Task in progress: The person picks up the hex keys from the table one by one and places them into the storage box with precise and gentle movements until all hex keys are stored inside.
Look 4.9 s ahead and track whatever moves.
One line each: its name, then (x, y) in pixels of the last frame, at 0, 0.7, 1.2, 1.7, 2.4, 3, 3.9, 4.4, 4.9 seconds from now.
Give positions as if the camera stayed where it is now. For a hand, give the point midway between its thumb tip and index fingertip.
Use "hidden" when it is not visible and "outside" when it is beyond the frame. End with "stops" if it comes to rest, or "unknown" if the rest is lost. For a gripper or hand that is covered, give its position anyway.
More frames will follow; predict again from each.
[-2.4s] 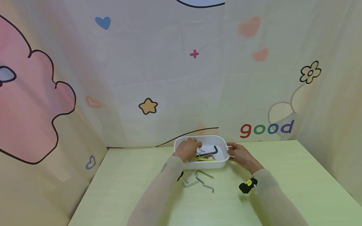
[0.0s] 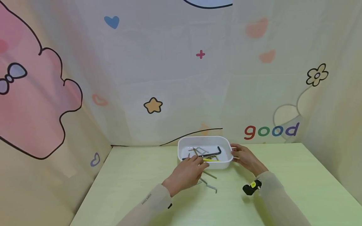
silver hex key: (197, 184) (197, 184) (197, 184) (198, 184) (199, 185) (199, 187) (200, 182) (200, 176) (199, 171)
left hand: (205, 164) (202, 172) (199, 176) (197, 178) (196, 179) (195, 180) (197, 174) (197, 169) (195, 169)

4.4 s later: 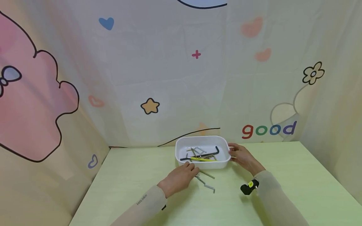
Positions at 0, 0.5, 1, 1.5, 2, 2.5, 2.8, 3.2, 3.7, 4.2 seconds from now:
silver hex key: (197, 177) (196, 172) (196, 167) (196, 160) (195, 153) (197, 149) stops
left hand: (194, 170) (193, 169) (194, 161) (194, 153) (193, 148) (195, 145) (197, 145) (199, 145) (201, 143) (203, 144)

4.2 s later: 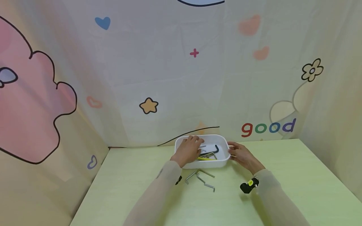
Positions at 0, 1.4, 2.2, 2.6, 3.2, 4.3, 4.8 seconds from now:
silver hex key: (210, 186) (210, 186) (210, 186) (212, 186) (212, 187) (211, 183) (210, 178)
left hand: (203, 143) (207, 165) (209, 180) (209, 180) (209, 180) (207, 174) (206, 172)

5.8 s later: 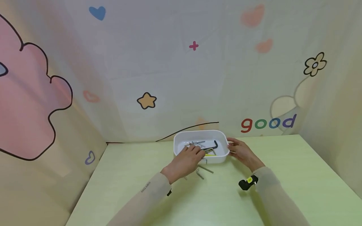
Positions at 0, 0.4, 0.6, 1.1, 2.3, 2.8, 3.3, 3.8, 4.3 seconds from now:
silver hex key: (205, 159) (203, 151) (202, 148) (200, 143) (201, 141) (199, 142) (200, 145) hidden hidden
left hand: (202, 154) (201, 149) (200, 147) (196, 143) (198, 137) (196, 139) (198, 140) (199, 142) (200, 147)

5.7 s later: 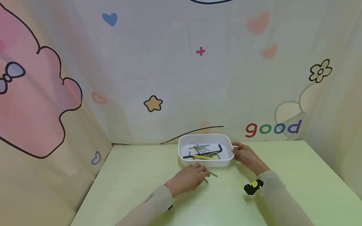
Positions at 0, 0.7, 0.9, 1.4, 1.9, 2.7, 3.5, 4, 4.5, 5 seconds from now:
short silver hex key: (206, 181) (205, 181) (204, 182) (205, 182) hidden hidden hidden (202, 150) (202, 148) (204, 147)
left hand: (206, 172) (205, 175) (204, 174) (205, 173) (207, 172) (201, 163) (199, 151) (199, 147) (200, 143) (202, 142)

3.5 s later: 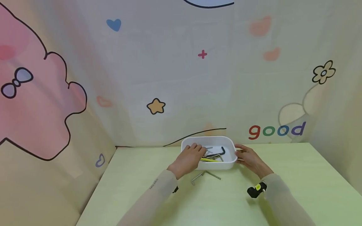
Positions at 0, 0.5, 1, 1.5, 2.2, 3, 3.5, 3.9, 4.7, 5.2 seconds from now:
left hand: (202, 153) (202, 149) (203, 145) (205, 144) (207, 146) (207, 147) (209, 149) (210, 152) (209, 160) (205, 167)

